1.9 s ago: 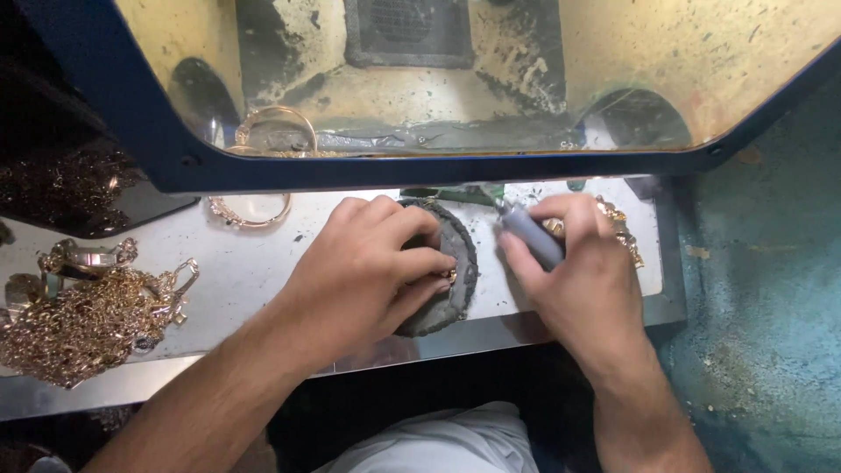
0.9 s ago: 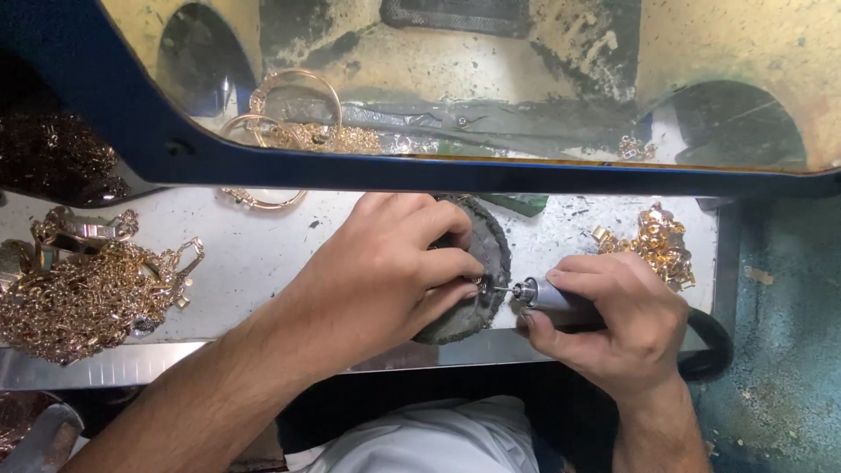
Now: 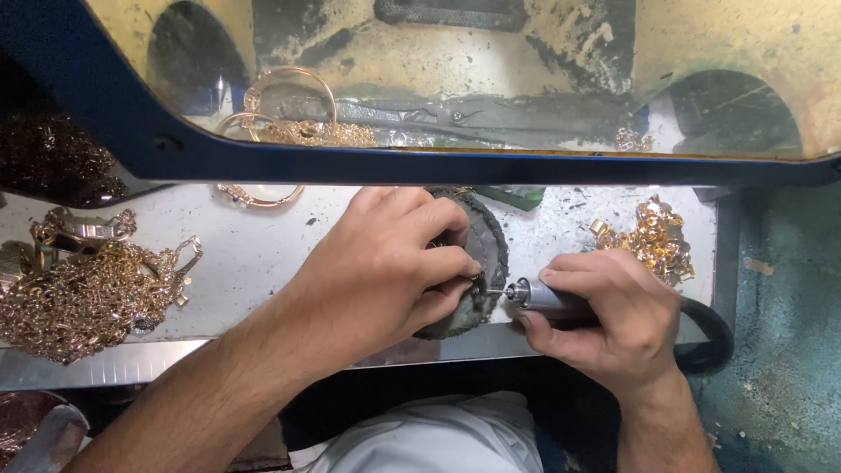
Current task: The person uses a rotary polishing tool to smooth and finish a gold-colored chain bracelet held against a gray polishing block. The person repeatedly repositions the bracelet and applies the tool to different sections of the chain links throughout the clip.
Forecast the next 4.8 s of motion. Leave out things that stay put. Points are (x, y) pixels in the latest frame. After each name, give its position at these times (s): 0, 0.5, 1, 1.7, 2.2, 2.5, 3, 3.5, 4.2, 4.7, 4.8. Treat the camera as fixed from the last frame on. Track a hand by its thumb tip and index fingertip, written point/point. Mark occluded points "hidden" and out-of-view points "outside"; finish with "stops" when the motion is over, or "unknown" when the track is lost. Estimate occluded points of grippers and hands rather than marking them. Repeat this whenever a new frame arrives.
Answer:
gray rotary polishing tool: (549, 298) (557, 295) (558, 293) (539, 260) (545, 249) (577, 257) (560, 292) stops
left hand: (460, 286)/(462, 277) (464, 283)/(463, 276) (474, 277)/(462, 277) (466, 284)/(458, 272) (472, 273)/(456, 272) (470, 263)/(464, 265) (475, 270)/(473, 261) (466, 275)/(468, 262) (466, 277)/(479, 270) (467, 277)/(468, 274) (468, 277)/(469, 274)
right hand: (519, 308)/(552, 277) (525, 306)/(557, 273) (525, 300)/(557, 272) (486, 281)/(504, 222) (497, 269)/(559, 205) (551, 260)/(588, 226) (539, 297)/(565, 273) (530, 300)/(556, 272) (531, 304)/(557, 276) (531, 296)/(554, 268) (533, 297)/(555, 269)

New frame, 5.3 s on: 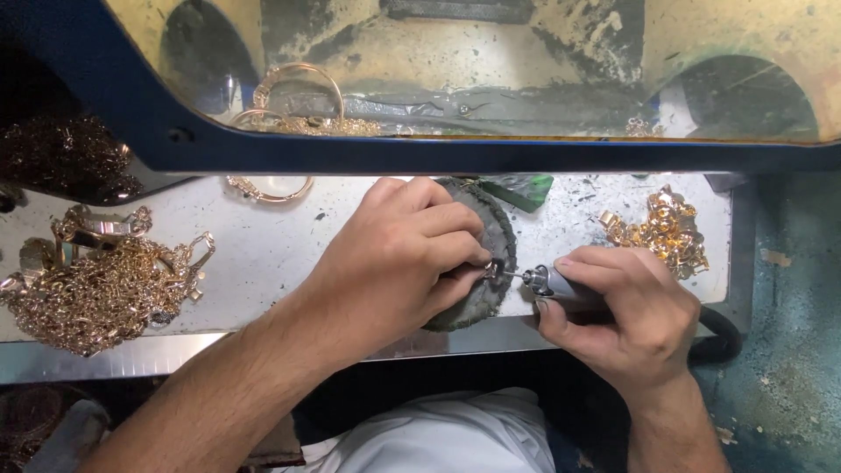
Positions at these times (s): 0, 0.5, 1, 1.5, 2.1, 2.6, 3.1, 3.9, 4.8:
gray rotary polishing tool: (568, 286) (568, 288) (604, 288) (576, 278) (554, 259) (579, 254) stops
gold chain-link bracelet: (490, 268) (490, 270) (484, 284) (481, 290) (499, 261) (500, 267) (486, 264) (504, 265) (482, 281)
left hand: (477, 267)/(477, 266) (474, 269)/(475, 269) (489, 293)/(495, 269) (496, 329)/(532, 263) (492, 268)/(491, 266) (484, 262)/(472, 263) (500, 278)/(501, 277) (517, 302)/(524, 257) (515, 326)/(540, 265)
right hand: (541, 291)/(566, 266) (542, 291)/(566, 268) (540, 298)/(576, 248) (513, 289)/(555, 239) (513, 270)/(567, 227) (533, 263)/(595, 225) (528, 269)/(580, 199) (526, 267)/(587, 204) (520, 269)/(585, 205)

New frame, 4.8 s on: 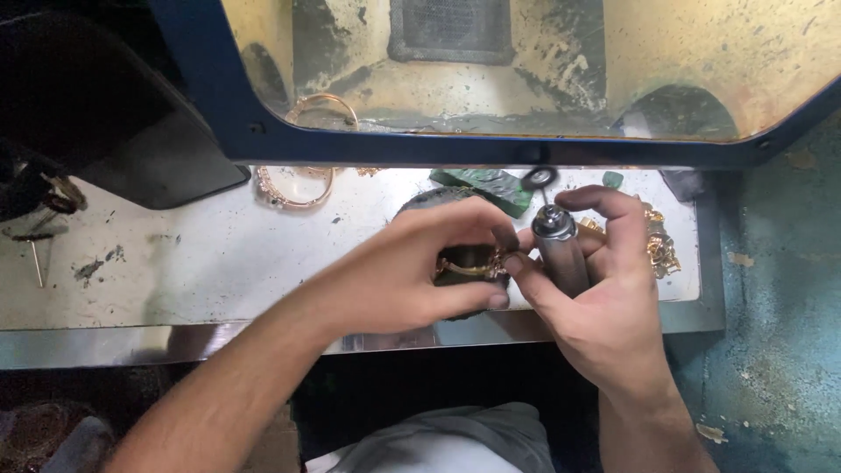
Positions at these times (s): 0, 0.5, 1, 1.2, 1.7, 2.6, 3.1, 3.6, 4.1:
gray rotary polishing tool: (560, 250) (534, 253) (555, 248) (569, 250) (563, 283) (556, 283) (612, 269) (540, 245) (538, 265)
gold chain-link bracelet: (478, 268) (484, 257) (489, 253) (491, 253) (487, 261) (487, 260) (490, 254) (484, 265) (491, 269)
left hand: (506, 299)/(526, 249) (480, 264)/(487, 261) (448, 286)/(456, 276) (485, 257)/(454, 271) (484, 264)/(469, 267) (481, 264)/(466, 267) (466, 262)/(490, 262) (478, 273)/(473, 264) (479, 260)/(479, 262)
right hand: (512, 262)/(563, 205) (507, 263)/(539, 214) (518, 259)/(566, 222) (542, 257)/(577, 224) (536, 289)/(563, 265) (535, 286)/(555, 265) (591, 279)/(604, 242) (501, 272)/(502, 192) (509, 273)/(524, 218)

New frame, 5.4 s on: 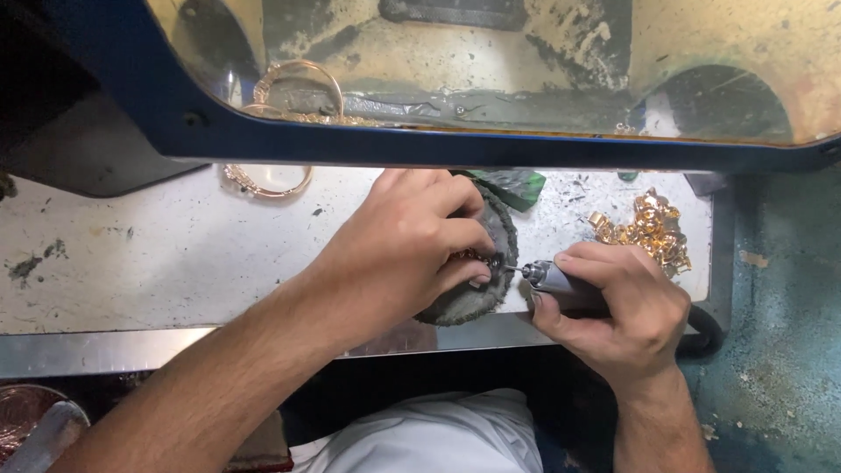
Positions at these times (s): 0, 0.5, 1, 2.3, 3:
gray rotary polishing tool: (566, 284) (565, 283) (566, 280) (541, 275) (558, 281)
gold chain-link bracelet: (478, 261) (474, 259) (473, 256) (452, 272) (453, 269)
left hand: (482, 279)/(485, 253) (485, 283)/(486, 252) (486, 278)/(484, 252) (407, 288)/(420, 263) (415, 289)/(409, 257)
right hand: (537, 286)/(566, 262) (538, 285)/(564, 260) (540, 282)/(565, 257) (510, 284)/(517, 242) (512, 297)/(534, 254)

